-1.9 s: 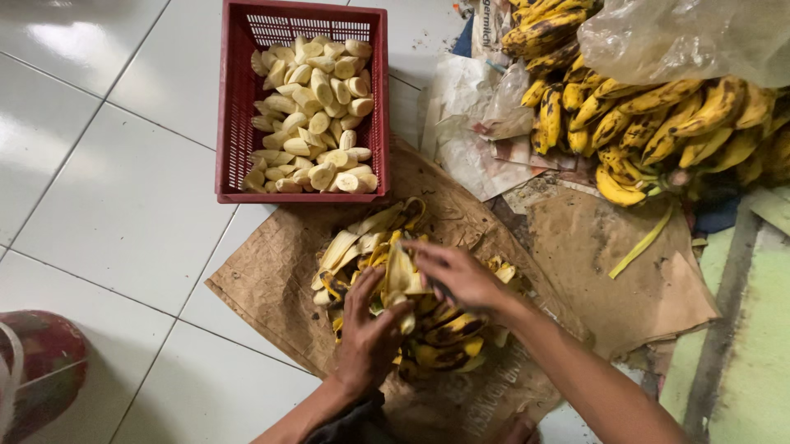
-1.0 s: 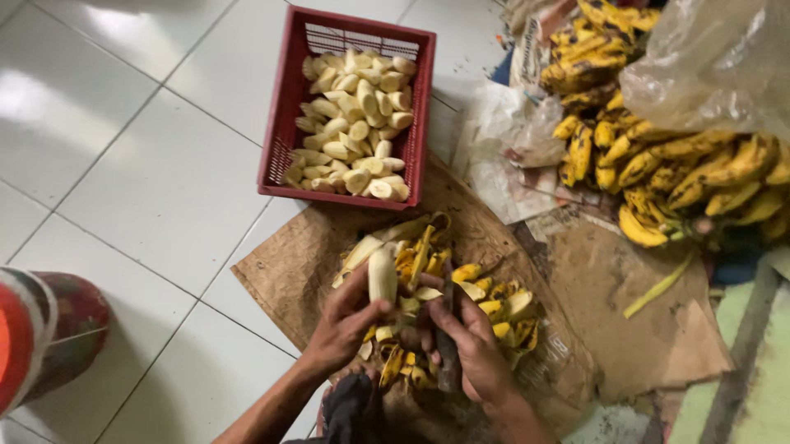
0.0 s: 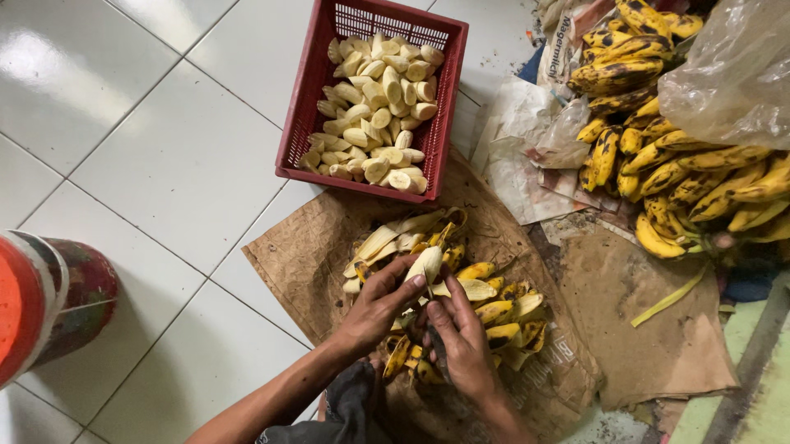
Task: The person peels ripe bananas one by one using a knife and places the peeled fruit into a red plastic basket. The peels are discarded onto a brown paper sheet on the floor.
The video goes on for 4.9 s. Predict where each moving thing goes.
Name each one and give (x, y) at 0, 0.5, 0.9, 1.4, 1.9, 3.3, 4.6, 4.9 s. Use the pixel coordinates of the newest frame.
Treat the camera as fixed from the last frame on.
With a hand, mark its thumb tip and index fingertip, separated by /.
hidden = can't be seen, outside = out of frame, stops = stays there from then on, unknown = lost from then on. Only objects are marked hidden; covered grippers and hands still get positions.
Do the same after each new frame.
dark-handled knife: (436, 335) (431, 320) (436, 326) (447, 334) (445, 318) (435, 309) (486, 309) (559, 330)
ripe banana: (421, 271) (418, 281) (392, 158) (400, 162) (427, 243) (426, 257) (360, 131) hidden
left hand: (419, 278)/(428, 255) (428, 284)/(429, 274) (405, 173)/(401, 152) (406, 146)/(415, 151) (426, 251)/(439, 233) (429, 247)/(439, 257) (369, 131)/(381, 119) (440, 216)/(448, 206)
right hand: (433, 305)/(445, 271) (430, 299)/(430, 269) (438, 308)/(436, 280) (451, 305)/(447, 277) (446, 282)/(457, 247) (429, 299)/(433, 274) (470, 304)/(469, 276) (572, 297)/(551, 281)

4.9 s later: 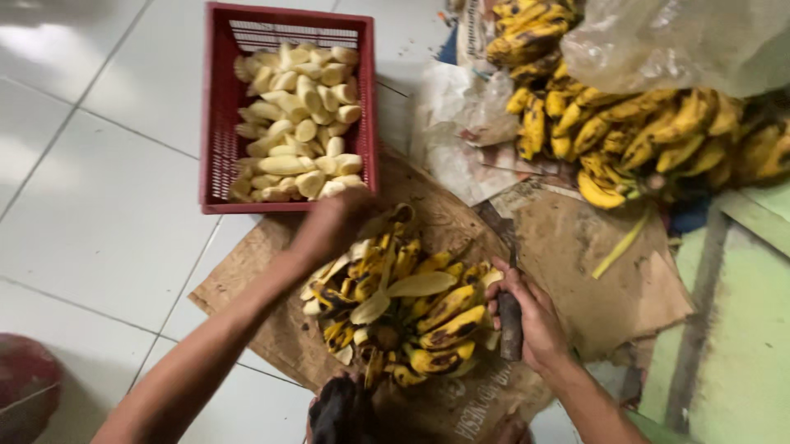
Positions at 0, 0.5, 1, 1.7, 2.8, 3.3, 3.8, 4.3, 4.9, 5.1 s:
dark-handled knife: (510, 308) (479, 328) (465, 317) (488, 350) (439, 260) (433, 321) (397, 329) (384, 337) (395, 314) (407, 315)
ripe banana: hidden (443, 277) (441, 287) (398, 293) (399, 327) (373, 328) (341, 281) (359, 278) (327, 199) (350, 209)
left hand: (375, 220)/(381, 209) (457, 294)/(456, 265) (442, 305)/(449, 273) (403, 303)/(400, 276) (394, 348)/(391, 331) (375, 346)/(364, 319) (337, 286)/(345, 259) (353, 290)/(363, 266) (317, 186)/(334, 176) (346, 212)/(353, 190)
right hand: (514, 275)/(496, 262) (482, 310)/(477, 283) (460, 311)/(465, 287) (491, 321)/(492, 302) (427, 251)/(428, 229) (406, 331)/(402, 322) (398, 305)/(377, 315) (372, 314)/(384, 270) (388, 287)/(394, 253) (398, 284)/(405, 247)

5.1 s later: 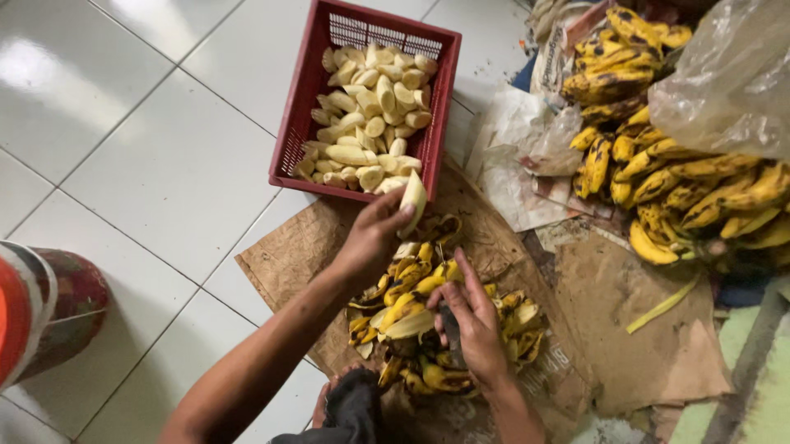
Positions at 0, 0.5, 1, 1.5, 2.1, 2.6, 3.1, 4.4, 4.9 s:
dark-handled knife: (449, 316) (438, 312) (430, 325) (426, 311) (434, 348) (532, 318) (504, 335) (485, 352) (486, 351)
ripe banana: (412, 202) (427, 248) (414, 250) (425, 260) (367, 108) hidden hidden hidden hidden
ripe banana: hidden hidden hidden hidden hidden hidden (447, 269) (423, 305) (433, 313)
left hand: (410, 204)/(418, 185) (423, 255)/(434, 238) (414, 239)/(426, 243) (428, 254)/(436, 255) (370, 106)/(353, 103) (422, 226)/(427, 220) (471, 273)/(461, 239) (430, 317)/(428, 288) (441, 328)/(446, 302)
right hand: (449, 284)/(457, 250) (436, 285)/(449, 246) (423, 305)/(439, 274) (419, 297)/(416, 275) (434, 319)/(443, 285) (551, 288)/(537, 267) (515, 306)/(506, 286) (499, 325)/(479, 312) (467, 349)/(460, 306)

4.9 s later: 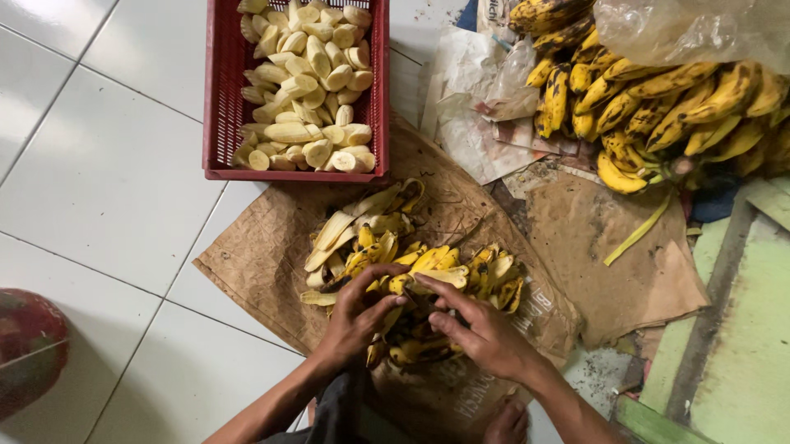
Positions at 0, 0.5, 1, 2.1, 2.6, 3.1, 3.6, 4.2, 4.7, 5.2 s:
dark-handled knife: (452, 316) (453, 319) (407, 228) (402, 295) (417, 312) (402, 321) (397, 310) (410, 296) (405, 289) (405, 291)
ripe banana: (395, 287) (404, 292) (399, 300) (329, 280) (328, 250) (366, 252) (373, 251) (353, 184) (383, 223) (338, 158)
left hand: (404, 301)/(407, 275) (411, 317)/(395, 272) (404, 330)/(401, 315) (322, 297)/(336, 262) (315, 245)/(335, 222) (364, 258)/(374, 235) (367, 255)/(379, 238) (350, 177)/(358, 155) (379, 231)/(392, 213) (323, 144)/(342, 128)
right hand: (432, 318)/(421, 276) (441, 295)/(422, 275) (391, 229)/(384, 214) (381, 307)/(361, 268) (394, 321)/(411, 266) (397, 291)/(406, 250) (389, 285)/(400, 249) (406, 262)/(414, 228) (399, 259)/(408, 220) (397, 261)/(409, 227)

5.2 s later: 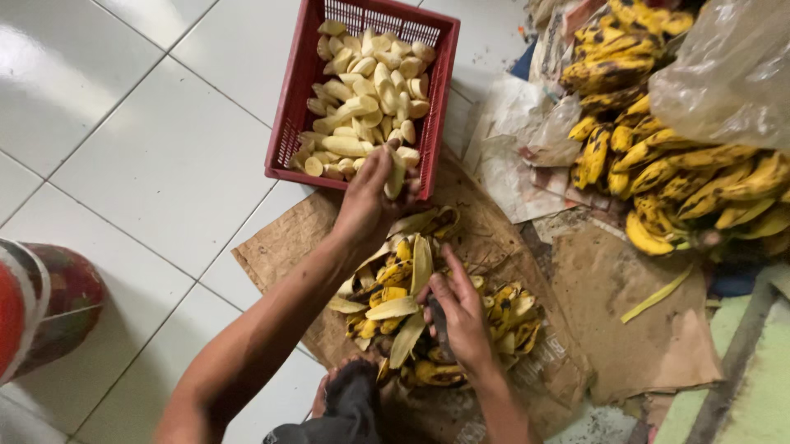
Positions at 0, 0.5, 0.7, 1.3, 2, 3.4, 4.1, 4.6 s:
dark-handled knife: (437, 308) (440, 304) (439, 305) (428, 318) (476, 335) (494, 363) (494, 354) (502, 360)
ripe banana: (394, 173) (427, 236) (429, 239) (425, 264) (406, 147) hidden hidden hidden
ripe banana: hidden hidden hidden hidden hidden (475, 320) (461, 325) (459, 331)
left hand: (384, 158)/(401, 145) (426, 246)/(433, 220) (428, 249)/(436, 223) (432, 263)/(436, 247) (399, 146)/(412, 123) (480, 326)/(485, 308) (461, 342)/(466, 312) (470, 363)/(456, 306)
right hand: (435, 278)/(447, 247) (441, 272)/(455, 239) (437, 271)/(451, 235) (431, 294)/(430, 271) (482, 305)/(480, 273) (496, 335)/(494, 318) (487, 364)/(474, 323) (490, 335)/(471, 310)

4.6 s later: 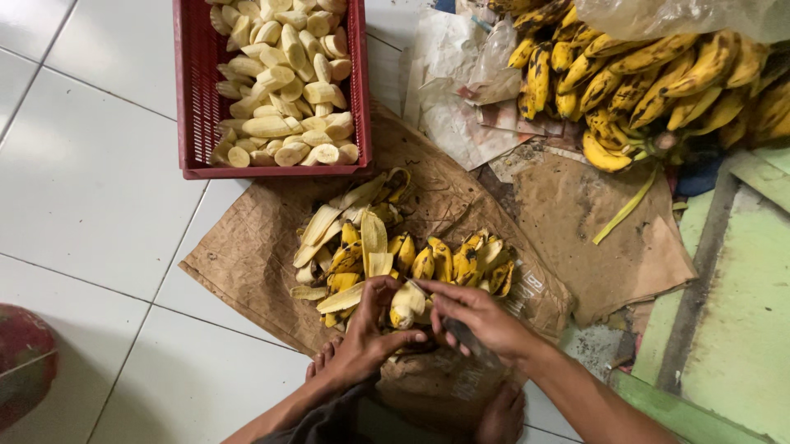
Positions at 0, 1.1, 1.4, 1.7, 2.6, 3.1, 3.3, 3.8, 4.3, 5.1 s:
dark-handled knife: (457, 326) (411, 311) (388, 309) (376, 316) (385, 284) (386, 281) (383, 282) (389, 286) (380, 283) (484, 300)
ripe banana: (406, 307) (306, 268) (336, 259) (340, 257) (313, 167) (354, 216) (359, 219) (318, 167) (359, 220) hidden
left hand: (421, 337)/(400, 282) (290, 275)/(297, 251) (328, 256)/(340, 230) (338, 260)/(347, 236) (291, 145)/(310, 125) (354, 221)/(369, 196) (352, 229)/(364, 209) (310, 162)/(317, 138) (355, 230)/(366, 206) (312, 155)/(311, 124)
right hand: (440, 304)/(421, 281) (403, 278)/(385, 261) (388, 285)/(374, 270) (367, 289)/(375, 244) (376, 257)/(384, 223) (371, 249)/(386, 203) (373, 254)/(384, 210) (380, 254)/(388, 220) (370, 255)/(386, 209) (483, 270)/(474, 252)

